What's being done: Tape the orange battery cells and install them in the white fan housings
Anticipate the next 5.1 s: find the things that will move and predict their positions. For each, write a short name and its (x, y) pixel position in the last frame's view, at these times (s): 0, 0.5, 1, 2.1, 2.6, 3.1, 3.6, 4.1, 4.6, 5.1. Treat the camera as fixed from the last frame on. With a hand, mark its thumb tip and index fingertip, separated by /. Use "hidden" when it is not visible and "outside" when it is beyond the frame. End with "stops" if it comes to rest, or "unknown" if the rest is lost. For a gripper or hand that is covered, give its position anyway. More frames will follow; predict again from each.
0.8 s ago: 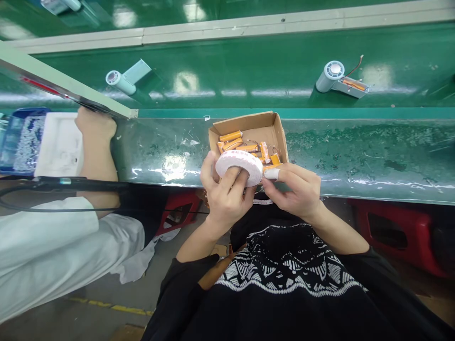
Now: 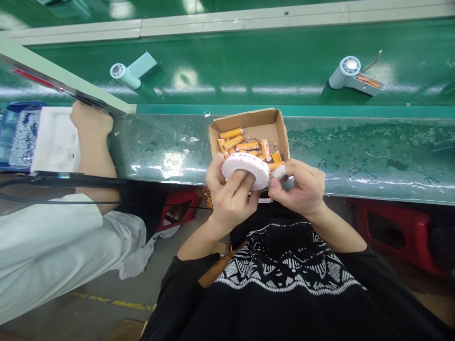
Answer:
white tape roll: (245, 170) (246, 171) (244, 170) (254, 174) (252, 173) (246, 170) (245, 167) (236, 161) (189, 178) (228, 169)
left hand: (253, 182)/(256, 177) (258, 185)/(255, 181) (256, 184)/(253, 182) (266, 190)/(262, 184) (266, 189)/(265, 181) (263, 184)/(260, 166) (258, 180)/(263, 167) (256, 176)/(254, 158) (221, 185)/(216, 170) (227, 183)/(241, 176)
right hand: (276, 176)/(277, 186) (292, 171)/(297, 182) (272, 189)/(274, 192) (273, 192)/(277, 200) (273, 198)/(276, 206) (273, 208)/(275, 216) (262, 196)/(272, 202) (266, 217)/(279, 224) (263, 148)/(260, 145) (249, 150)/(251, 146)

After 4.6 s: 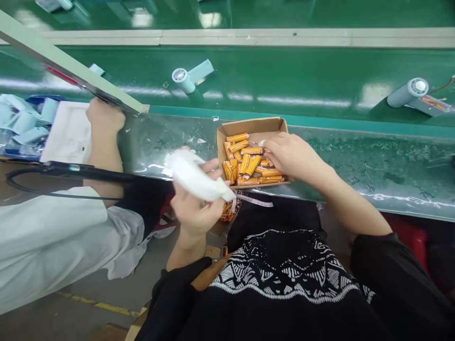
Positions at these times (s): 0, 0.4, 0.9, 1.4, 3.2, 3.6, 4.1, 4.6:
white tape roll: (195, 177) (232, 170) (242, 169) (256, 170) (250, 154) stops
orange battery cell: hidden hidden (280, 157) (285, 166) (339, 95) (271, 79) (268, 96) (274, 92)
white fan housing: (191, 77) (191, 77) (191, 77) (191, 77) (250, 78) (251, 75) (251, 80) (260, 85)
left hand: (225, 186)/(222, 170) (231, 184)/(245, 178) (235, 179)/(250, 174) (247, 178)/(259, 179) (245, 98)/(247, 98) (248, 89)/(251, 92) (254, 84)/(257, 88) (261, 82)/(265, 81)
right hand: (267, 153)/(263, 151) (253, 155)/(255, 151) (274, 170)/(269, 153) (280, 178)/(291, 180) (311, 85)/(322, 77) (267, 85)/(269, 79) (262, 100)/(262, 96) (253, 160)/(253, 148)

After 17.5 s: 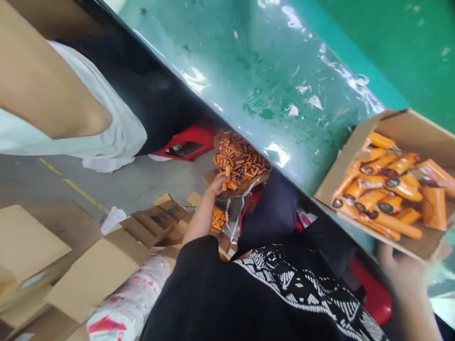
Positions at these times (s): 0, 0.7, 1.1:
handful of orange battery cells: (227, 178) hidden (434, 208)
right hand: (380, 228)/(387, 234) (381, 234)/(381, 222) (422, 244)/outside

